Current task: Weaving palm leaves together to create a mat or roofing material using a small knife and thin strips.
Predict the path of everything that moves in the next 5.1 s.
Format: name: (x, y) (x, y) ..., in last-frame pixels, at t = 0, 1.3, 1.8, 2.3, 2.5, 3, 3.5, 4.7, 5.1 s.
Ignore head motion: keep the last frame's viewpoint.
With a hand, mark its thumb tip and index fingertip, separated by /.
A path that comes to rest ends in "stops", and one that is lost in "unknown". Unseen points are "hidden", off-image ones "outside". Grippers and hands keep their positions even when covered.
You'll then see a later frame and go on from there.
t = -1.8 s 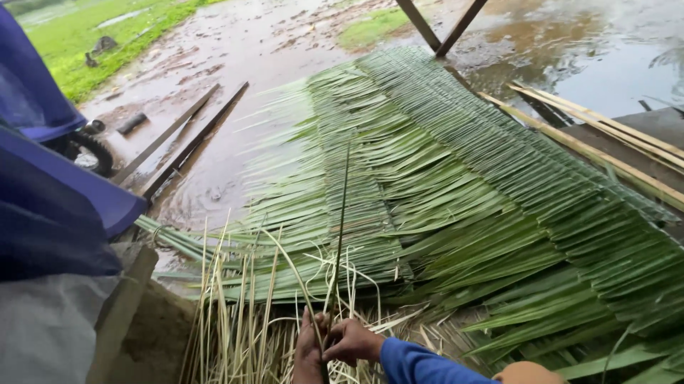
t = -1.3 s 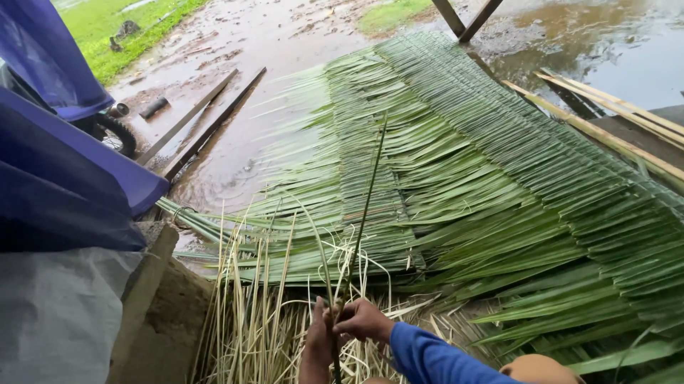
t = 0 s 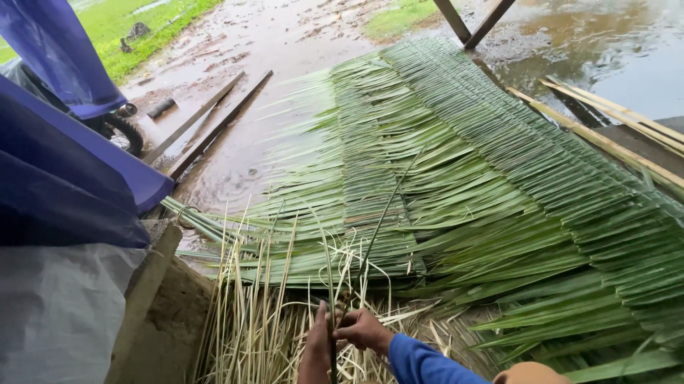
long thin palm strip: (330, 293) (320, 291) (308, 285) (334, 287) (334, 289) (328, 284) (317, 280) (320, 295) (320, 284)
left hand: (318, 303)/(344, 317) (309, 297)/(335, 306) (306, 293)/(324, 304) (324, 312)/(339, 320) (328, 313)/(340, 320) (326, 297)/(335, 305) (314, 280)/(321, 287) (319, 299)/(325, 306) (315, 292)/(328, 307)
right hand: (336, 338)/(335, 332) (330, 333)/(329, 329) (320, 320)/(318, 317) (341, 336)/(340, 334) (341, 332)/(342, 331) (341, 327)/(339, 324) (338, 340)/(337, 338) (341, 360)/(344, 355) (337, 353)/(333, 348)

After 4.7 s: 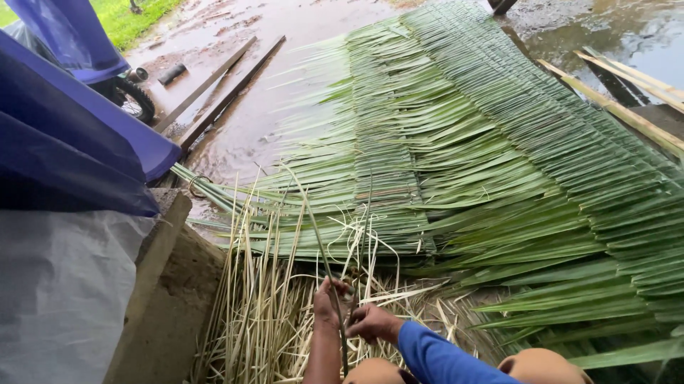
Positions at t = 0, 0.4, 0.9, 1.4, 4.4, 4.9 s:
long thin palm strip: (328, 272) (329, 261) (328, 267) (305, 283) hidden hidden
left hand: (327, 276)/(332, 283) (324, 269)/(336, 283) (317, 289)/(337, 299) (295, 300)/(318, 308) unknown
right hand: (347, 335)/(350, 331) (343, 328)/(340, 324) (344, 321)/(341, 319) (342, 337)/(344, 340) unknown

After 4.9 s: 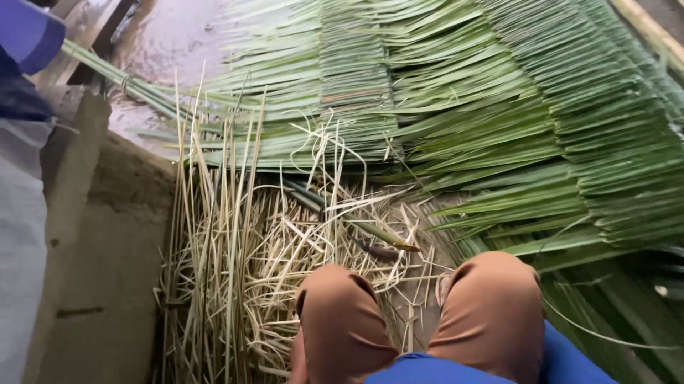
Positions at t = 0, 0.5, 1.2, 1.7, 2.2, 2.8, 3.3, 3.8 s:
small dark-handled knife: (373, 250) (373, 250) (364, 252) (359, 241) (360, 218) (293, 251) (321, 138) (361, 132)
long thin palm strip: hidden hidden hidden (298, 248) (286, 231) (293, 185) (316, 135) hidden

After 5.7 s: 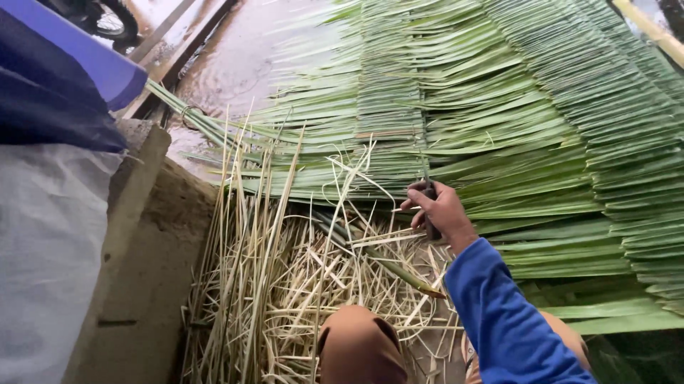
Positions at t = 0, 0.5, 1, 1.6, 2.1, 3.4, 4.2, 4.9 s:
small dark-handled knife: (429, 194) (433, 189) (428, 193) (454, 189) (435, 236) (404, 269) (402, 281) (420, 262)
long thin palm strip: hidden hidden (316, 240) (318, 236) (352, 240) (376, 278) (380, 263) (364, 274)
right hand: (410, 191)/(413, 188) (414, 186)/(416, 183) (410, 191)/(413, 190) (452, 179)/(445, 179) (427, 227)/(418, 222) (391, 254)/(373, 249) (392, 272)/(378, 271) (405, 244)/(386, 235)

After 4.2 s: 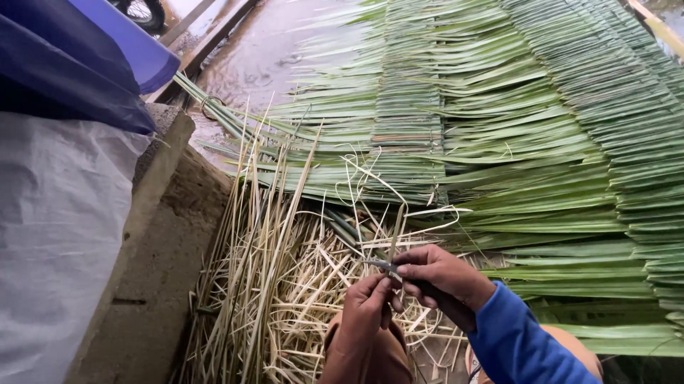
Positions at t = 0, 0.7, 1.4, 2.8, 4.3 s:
small dark-handled knife: (411, 281) (430, 262) (401, 288) (429, 269) (407, 285)
long thin palm strip: (390, 261) (374, 272) (379, 277) (375, 280) (381, 278)
left hand: (388, 281)/(399, 282) (374, 298)/(379, 283) (370, 286)/(379, 303) (369, 287)/(387, 289) (375, 294)/(389, 291)
right hand: (402, 270)/(388, 269) (416, 243)/(398, 234) (389, 274)/(389, 289) (413, 250)/(393, 238) (391, 272)/(378, 278)

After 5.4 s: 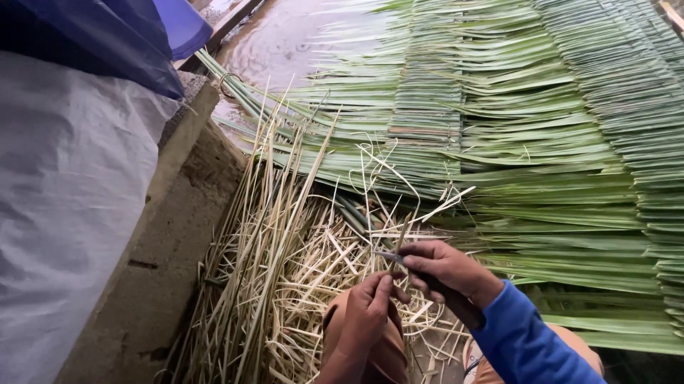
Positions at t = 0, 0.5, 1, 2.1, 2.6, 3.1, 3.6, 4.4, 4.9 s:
small dark-handled knife: (423, 275) (422, 279) (420, 282) (408, 272) (452, 249) (450, 264) (427, 277) (460, 254) (441, 283)
long thin palm strip: (393, 265) (396, 263) (390, 272) (384, 266) (378, 278) (381, 265) (400, 263) (401, 264) (408, 270)
left hand: (390, 281)/(403, 274) (393, 281)/(404, 283) (390, 295)/(400, 297) (380, 289)/(392, 280) (371, 296)/(387, 288) (377, 267)/(389, 258) (392, 276)/(398, 265) (394, 281)/(398, 271) (398, 280)/(403, 279)
right hand: (409, 262)/(393, 259) (408, 264)/(395, 264) (404, 256)/(397, 263) (398, 258)/(386, 261) (444, 233)/(428, 226) (435, 244)/(416, 226) (417, 263)/(398, 255) (448, 240)/(425, 222) (429, 267)/(410, 259)

